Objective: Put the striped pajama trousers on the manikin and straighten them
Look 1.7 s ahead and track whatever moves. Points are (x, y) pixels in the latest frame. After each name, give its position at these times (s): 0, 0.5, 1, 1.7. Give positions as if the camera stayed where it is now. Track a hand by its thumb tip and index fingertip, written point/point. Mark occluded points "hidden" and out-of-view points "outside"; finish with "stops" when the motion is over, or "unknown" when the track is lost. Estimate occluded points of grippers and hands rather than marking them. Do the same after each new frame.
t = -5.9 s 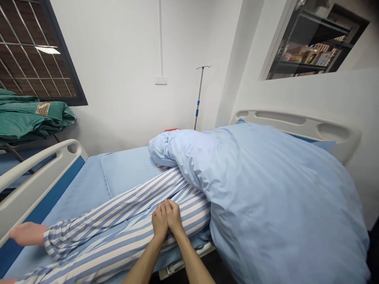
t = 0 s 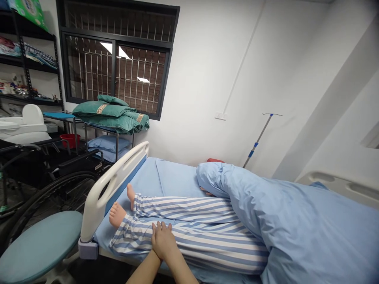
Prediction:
manikin leg in striped pajama trousers: (185, 208) (185, 208) (184, 203) (197, 180)
right hand: (154, 235)/(152, 223) (158, 220)/(157, 218) (135, 203)/(138, 195) (160, 149)/(163, 150)

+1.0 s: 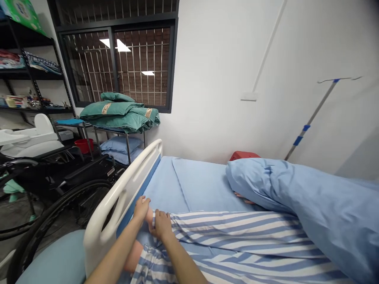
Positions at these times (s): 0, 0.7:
manikin leg in striped pajama trousers: (224, 228) (258, 208)
left hand: (148, 199)/(147, 197) (185, 149)/(186, 149)
right hand: (153, 226)/(156, 214) (182, 156)/(186, 156)

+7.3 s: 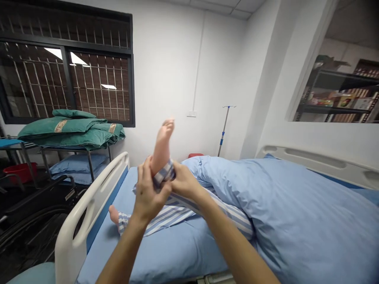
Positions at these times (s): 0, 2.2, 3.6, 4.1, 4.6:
manikin leg in striped pajama trousers: (204, 202) (198, 220) (184, 241) (183, 243) (197, 215)
right hand: (163, 181)/(161, 170) (141, 208)/(139, 199) (120, 265)/(123, 242) (121, 268)/(123, 249) (137, 204)/(138, 194)

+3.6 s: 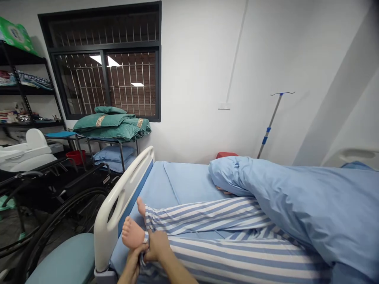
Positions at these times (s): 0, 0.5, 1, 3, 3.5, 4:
manikin leg in striped pajama trousers: (219, 259) (219, 261) (246, 237) (215, 254) stops
left hand: (148, 244)/(147, 246) (148, 249)/(146, 246) (172, 194)/(164, 190) unknown
right hand: (147, 260)/(149, 236) (147, 263)/(149, 243) (167, 206)/(168, 194) (144, 242)/(145, 229) (155, 253)/(156, 227) (172, 255)/(176, 239)

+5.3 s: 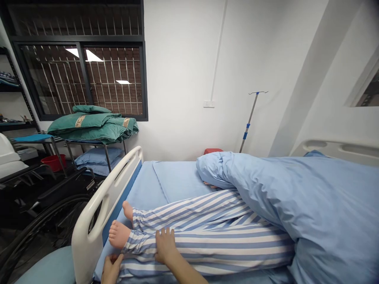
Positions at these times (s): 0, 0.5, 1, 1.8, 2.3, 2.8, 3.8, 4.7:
manikin leg in striped pajama trousers: (189, 212) (189, 212) (189, 212) (189, 212) (189, 212) (189, 212) (193, 204) (204, 188)
manikin leg in striped pajama trousers: (204, 249) (206, 246) (221, 201) (210, 193) (200, 235) (200, 246) (212, 233) (212, 233)
right hand: (153, 256)/(156, 231) (133, 248)/(137, 230) (163, 167)/(166, 160) (176, 163)/(174, 155) (130, 231)/(135, 214) (133, 253)/(135, 233) (199, 221)/(200, 222) (199, 199)/(196, 198)

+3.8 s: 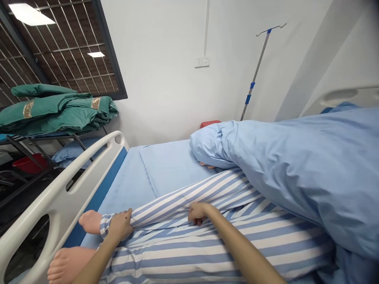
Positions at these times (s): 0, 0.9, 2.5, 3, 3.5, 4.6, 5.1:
manikin leg in striped pajama trousers: (181, 203) (197, 182) (201, 169) (194, 185) (209, 165) (195, 169) (192, 188)
left hand: (127, 227)/(131, 212) (125, 207)/(130, 195) (147, 213)/(149, 201) (119, 201)/(127, 186) (138, 194)/(138, 182) (139, 209)/(142, 196) (119, 204)/(126, 189)
right hand: (191, 221)/(193, 223) (188, 196)/(185, 194) (197, 190)/(194, 176) (186, 197)/(184, 196) (205, 184)/(201, 178) (192, 192)/(188, 181) (183, 200)/(181, 199)

